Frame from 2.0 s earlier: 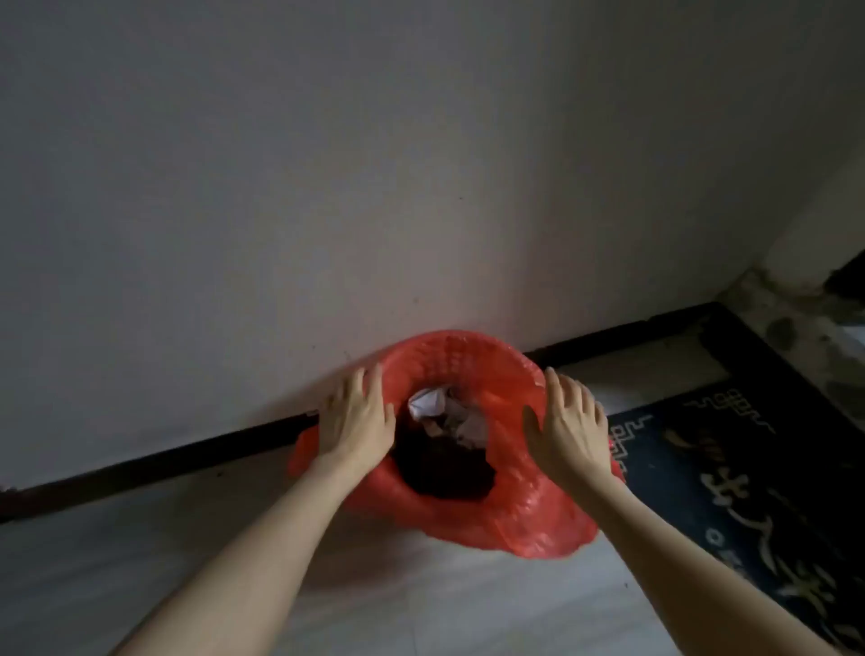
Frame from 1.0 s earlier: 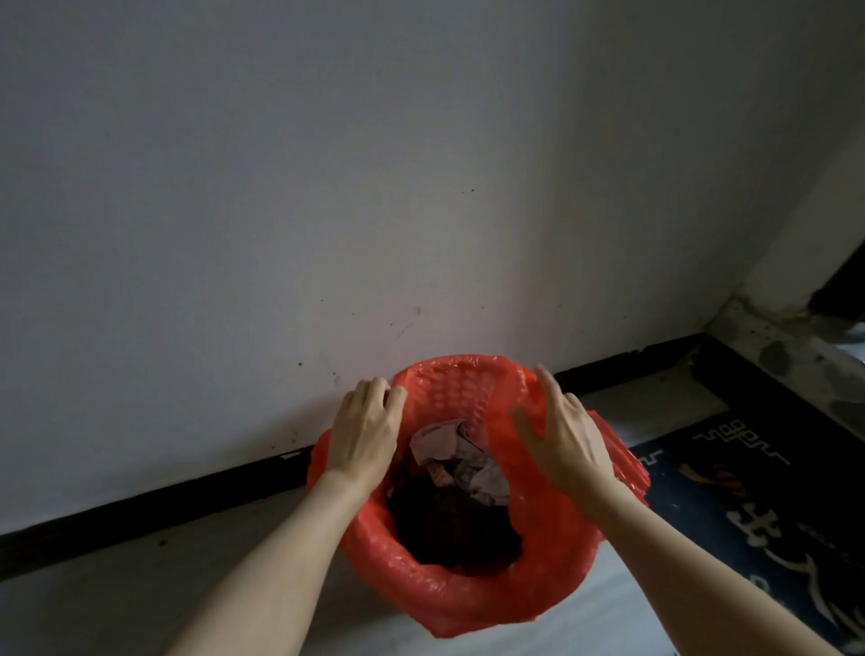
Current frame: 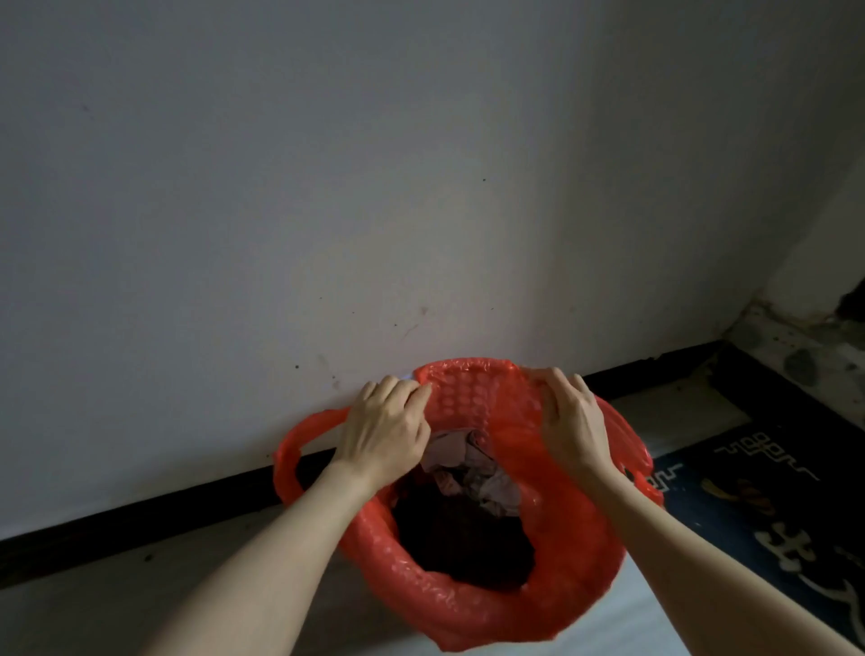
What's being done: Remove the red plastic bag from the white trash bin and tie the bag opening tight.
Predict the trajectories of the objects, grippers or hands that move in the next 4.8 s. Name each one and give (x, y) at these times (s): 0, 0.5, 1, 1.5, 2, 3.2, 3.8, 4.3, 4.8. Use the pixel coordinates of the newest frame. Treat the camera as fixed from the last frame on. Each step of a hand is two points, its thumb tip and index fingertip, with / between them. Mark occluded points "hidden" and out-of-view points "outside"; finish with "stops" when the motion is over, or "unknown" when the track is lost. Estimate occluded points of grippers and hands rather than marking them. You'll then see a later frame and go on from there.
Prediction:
red plastic bag: (473, 503) (474, 495) (472, 493) (469, 528) (474, 543) (493, 540) (485, 516) (499, 541) (504, 513)
left hand: (417, 407)/(423, 394) (398, 414)/(404, 414) (398, 429)/(432, 407) (423, 435)/(411, 433) (426, 562)/(398, 553) (455, 593)/(434, 561) (405, 526)/(393, 503) (385, 561)/(391, 547) (437, 483)/(425, 496)
right hand: (546, 389)/(528, 375) (514, 371)/(516, 374) (530, 372)/(515, 363) (528, 449)/(529, 442) (530, 595)/(525, 515) (553, 509)/(570, 535) (543, 532)/(557, 497) (540, 593)/(555, 548) (568, 544)/(551, 482)

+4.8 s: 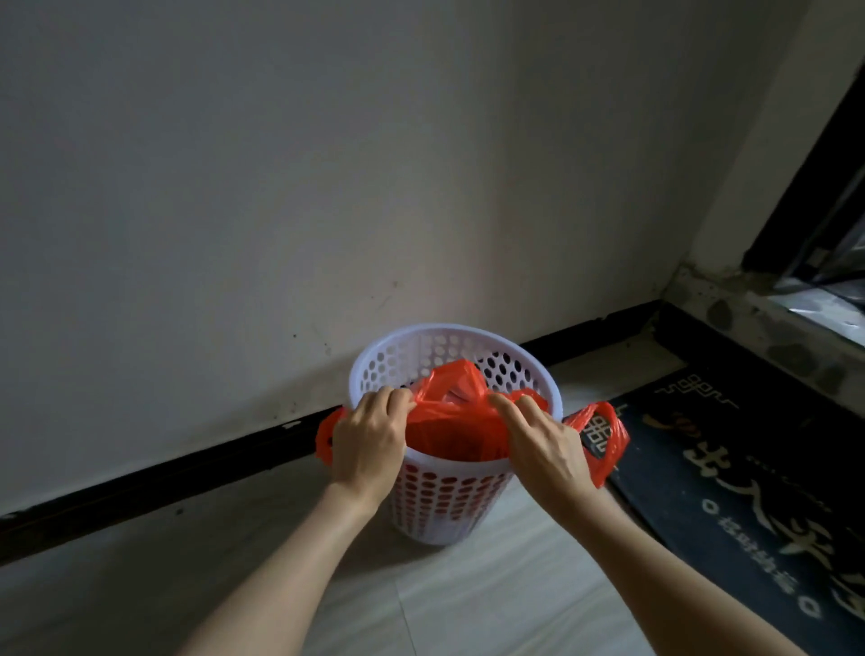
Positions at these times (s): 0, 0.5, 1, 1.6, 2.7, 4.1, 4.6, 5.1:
red plastic bag: (459, 419) (448, 415) (452, 421) (458, 467) (433, 469) (484, 446) (422, 381) (331, 286)
white perforated trash bin: (453, 430) (453, 430) (453, 430) (453, 430) (445, 446) (502, 445) (492, 444) (480, 443)
left hand: (407, 400)/(401, 412) (402, 371)/(395, 375) (408, 370)/(405, 377) (437, 431)/(435, 430) (335, 423)/(316, 401) (399, 458)/(406, 413) unknown
right hand: (510, 441)/(493, 394) (511, 381)/(479, 367) (506, 390)/(480, 383) (454, 452)/(436, 389) (458, 463)/(438, 433) (500, 404)/(489, 391) unknown

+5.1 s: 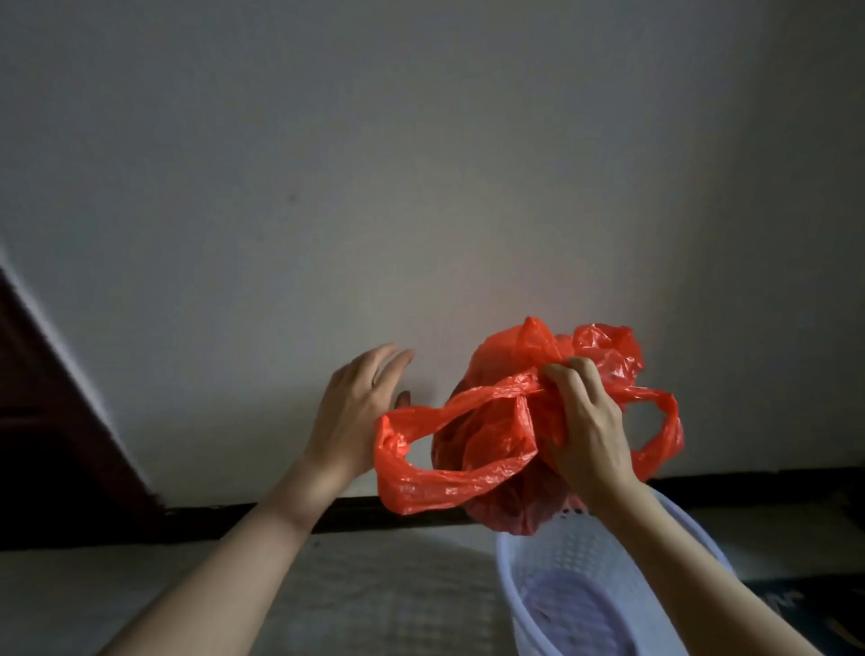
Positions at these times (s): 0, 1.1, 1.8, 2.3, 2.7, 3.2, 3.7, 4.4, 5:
red plastic bag: (516, 426) (324, 627) (334, 595) (334, 592) (351, 579) (377, 574) (363, 579) (368, 612) (365, 614)
left hand: (404, 394)/(407, 362) (290, 568)/(302, 525) (279, 493)/(305, 459) (299, 454)/(301, 458) (303, 626)/(272, 501) (347, 511)/(351, 507) (366, 557)/(358, 514) (338, 620)/(359, 583) (349, 619)/(363, 597)
right hand: (543, 395)/(546, 363) (380, 633)/(363, 540) (405, 466)/(401, 402) (411, 397)/(429, 400) (419, 586)/(466, 477) (425, 520)/(431, 499) (407, 497)/(416, 481) (428, 558)/(428, 515) (411, 574)/(406, 554)

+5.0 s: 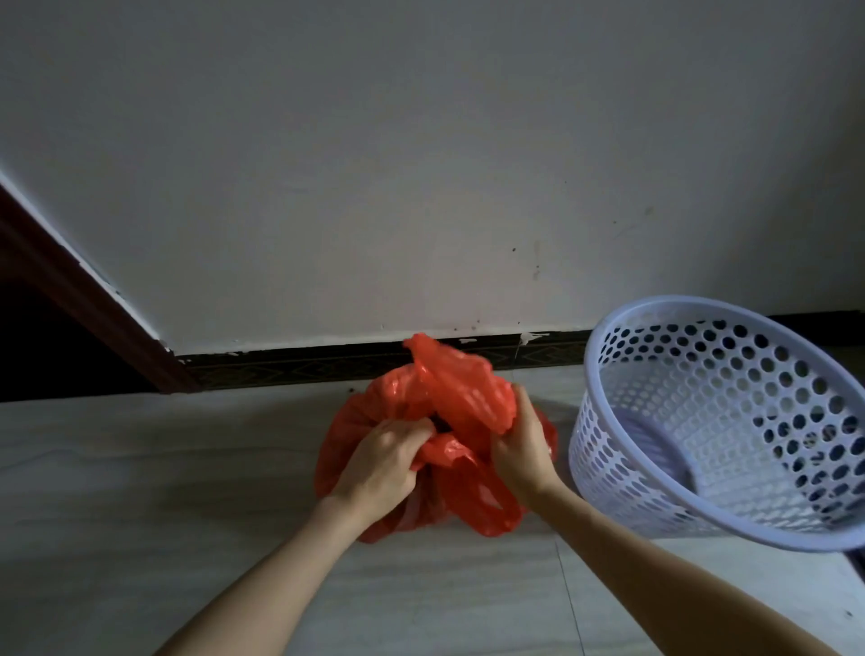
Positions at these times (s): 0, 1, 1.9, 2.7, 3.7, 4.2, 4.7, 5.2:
red plastic bag: (439, 453) (426, 459) (440, 479) (450, 505) (458, 501) (463, 513) (461, 515) (450, 505)
left hand: (419, 458)/(437, 437) (397, 449)/(409, 434) (395, 418)/(413, 421) (401, 393)/(426, 411) (401, 411)/(413, 426) (425, 416)/(432, 433) (515, 463)/(467, 443) (454, 438)/(461, 429)
right hand: (489, 415)/(484, 394) (481, 408)/(487, 400) (501, 403)/(485, 406) (481, 447)/(467, 439) (509, 446)/(488, 421) (510, 450)/(499, 438) (491, 411)/(492, 424) (462, 456)/(443, 440)

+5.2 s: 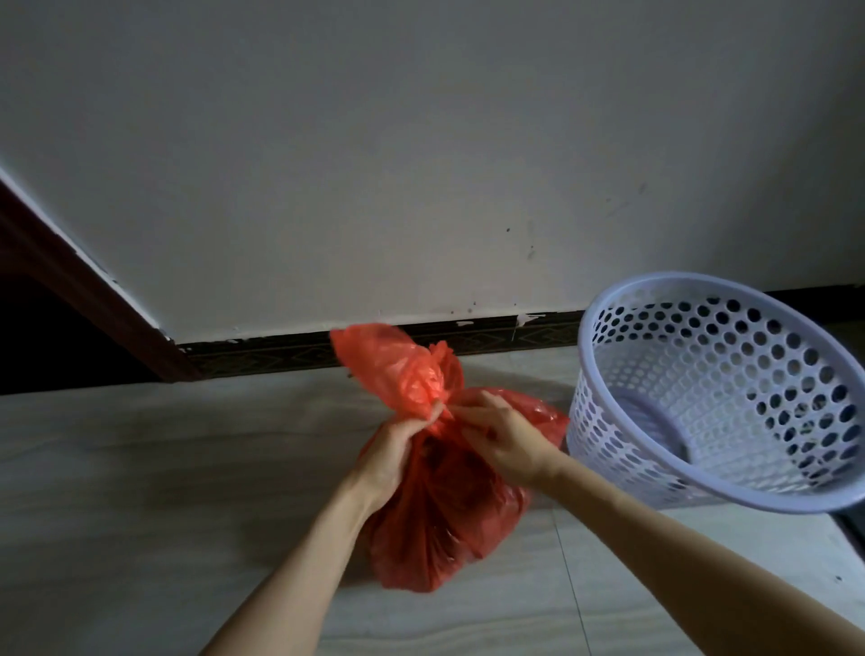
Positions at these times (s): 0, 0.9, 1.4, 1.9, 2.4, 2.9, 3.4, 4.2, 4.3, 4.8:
red plastic bag: (449, 480) (446, 486) (430, 441) (422, 462) (436, 494) (456, 506) (472, 503) (467, 504) (467, 503) (478, 482)
left hand: (451, 416)/(459, 407) (422, 388)/(440, 434) (432, 426)/(418, 414) (398, 433)/(431, 429) (441, 469)/(438, 472) (457, 473)/(466, 456) (456, 484)/(447, 492) (430, 437)/(422, 433) (421, 435)/(413, 434) (413, 418)/(415, 420)
right hand: (460, 433)/(441, 418) (495, 353)/(497, 355) (502, 472)/(473, 473) (475, 449)/(468, 451) (475, 415)/(454, 374) (485, 478)/(468, 484) (470, 443)/(455, 426) (477, 433)/(470, 419) (480, 430)/(475, 418) (488, 396)/(479, 396)

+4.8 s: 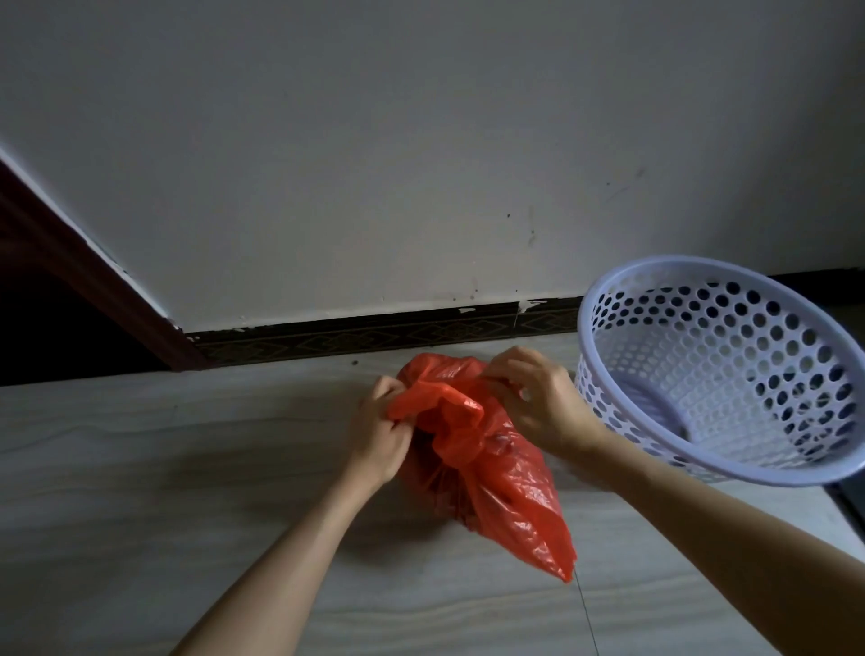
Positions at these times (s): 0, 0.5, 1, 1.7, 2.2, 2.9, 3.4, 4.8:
red plastic bag: (480, 460) (470, 460) (474, 454) (428, 434) (401, 463) (421, 467) (429, 455) (435, 494)
left hand: (417, 399)/(418, 402) (403, 384)/(418, 399) (397, 390)/(418, 397) (295, 411)/(307, 413) (261, 426)/(287, 426) (369, 407)/(366, 391) (345, 416)/(355, 415) (466, 461)/(459, 418)
right hand: (489, 376)/(480, 377) (491, 367)/(502, 379) (496, 364)/(500, 376) (518, 380)/(520, 379) (491, 399)/(493, 407) (485, 475)/(483, 459) (516, 373)/(492, 367) (511, 369)/(476, 317)

